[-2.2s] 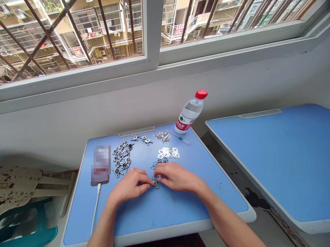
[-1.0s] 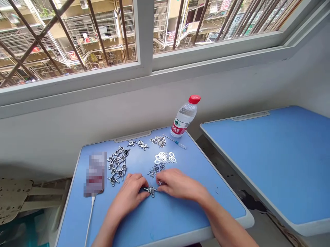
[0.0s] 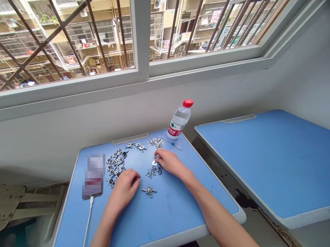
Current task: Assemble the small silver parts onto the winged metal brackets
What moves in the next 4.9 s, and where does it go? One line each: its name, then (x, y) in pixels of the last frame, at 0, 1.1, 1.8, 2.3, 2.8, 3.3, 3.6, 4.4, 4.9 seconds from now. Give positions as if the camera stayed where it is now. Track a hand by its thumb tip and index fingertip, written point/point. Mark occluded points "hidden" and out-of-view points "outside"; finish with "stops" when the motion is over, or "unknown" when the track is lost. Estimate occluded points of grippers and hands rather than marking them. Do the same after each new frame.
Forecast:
flat silver ring plate: (157, 156) (144, 174) (146, 173) (150, 173) (149, 185) (150, 191) stops
left hand: (138, 179)/(140, 182) (142, 175)/(141, 181) (142, 177)/(145, 179) (145, 184)/(144, 180) (148, 194)/(147, 186) (149, 195)/(148, 191) (149, 193)/(150, 192) (148, 193)/(148, 197) (147, 193)/(147, 196)
right hand: (158, 159)/(155, 158) (148, 172)/(145, 172) (147, 174)/(140, 175) (154, 173)/(153, 178) (154, 181)/(153, 186) (158, 190)/(154, 191) (160, 191)/(160, 193) (161, 190)/(162, 194) (162, 191)/(162, 195)

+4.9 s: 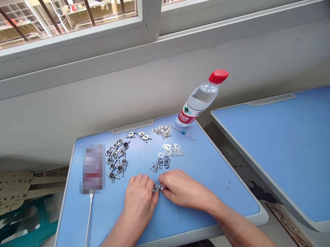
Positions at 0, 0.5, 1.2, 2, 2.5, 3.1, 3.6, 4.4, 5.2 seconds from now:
right hand: (169, 187)/(169, 192) (166, 186)/(170, 191) (166, 186)/(169, 191) (167, 181)/(170, 186) (165, 169)/(165, 170) (169, 176)/(162, 182) (166, 184)/(162, 192) (167, 183)/(161, 191) (156, 182)/(162, 191)

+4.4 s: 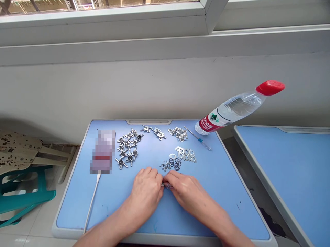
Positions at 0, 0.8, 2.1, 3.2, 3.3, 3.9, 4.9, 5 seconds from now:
small silver screwdriver: (168, 186) (180, 180) (171, 180) (171, 180) (173, 180) (171, 181) (174, 178) (174, 181)
right hand: (175, 183)/(167, 189) (172, 178)/(176, 189) (176, 182)/(166, 184) (179, 183)/(164, 178) (175, 184)/(166, 182) (172, 184)/(165, 182) (174, 172)/(170, 172) (173, 174)/(168, 173)

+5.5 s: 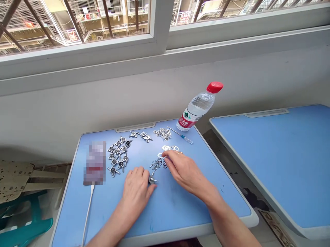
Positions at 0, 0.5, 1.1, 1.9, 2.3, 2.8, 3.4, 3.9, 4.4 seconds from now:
left hand: (150, 183)/(148, 182) (146, 182)/(149, 179) (145, 180)/(148, 180) (144, 180)/(148, 181) (144, 180)/(148, 182) (144, 180)/(148, 183) (143, 180)/(148, 183) (143, 180)/(148, 185) (146, 181)/(149, 185)
right hand: (168, 158)/(162, 160) (167, 162)/(163, 166) (162, 165)/(161, 170) (164, 163)/(162, 169) (163, 164)/(162, 171) (154, 174)/(154, 179) (153, 174)/(155, 181) (163, 175)/(157, 183) (155, 168)/(154, 170)

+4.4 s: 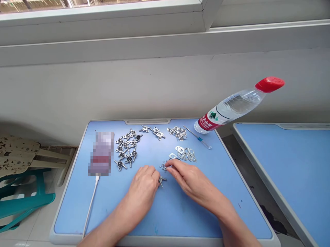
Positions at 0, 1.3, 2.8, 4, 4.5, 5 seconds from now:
left hand: (154, 180)/(157, 185) (155, 180)/(158, 185) (155, 181)/(158, 184) (155, 180)/(157, 184) (154, 175)/(159, 174) (156, 175)/(159, 175)
right hand: (169, 169)/(166, 171) (175, 173)/(169, 179) (173, 175)/(161, 168) (173, 172)/(168, 173) (177, 168)/(165, 163) (177, 169)/(171, 173)

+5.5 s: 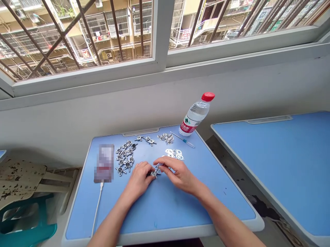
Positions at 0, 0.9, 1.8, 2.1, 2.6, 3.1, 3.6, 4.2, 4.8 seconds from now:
right hand: (161, 165)/(155, 166) (161, 164)/(152, 163) (161, 164)/(155, 167) (162, 163)/(157, 165) (158, 168)/(151, 169) (151, 168)/(150, 171) (153, 168)/(151, 171) (157, 169)/(146, 166) (156, 169)/(147, 166)

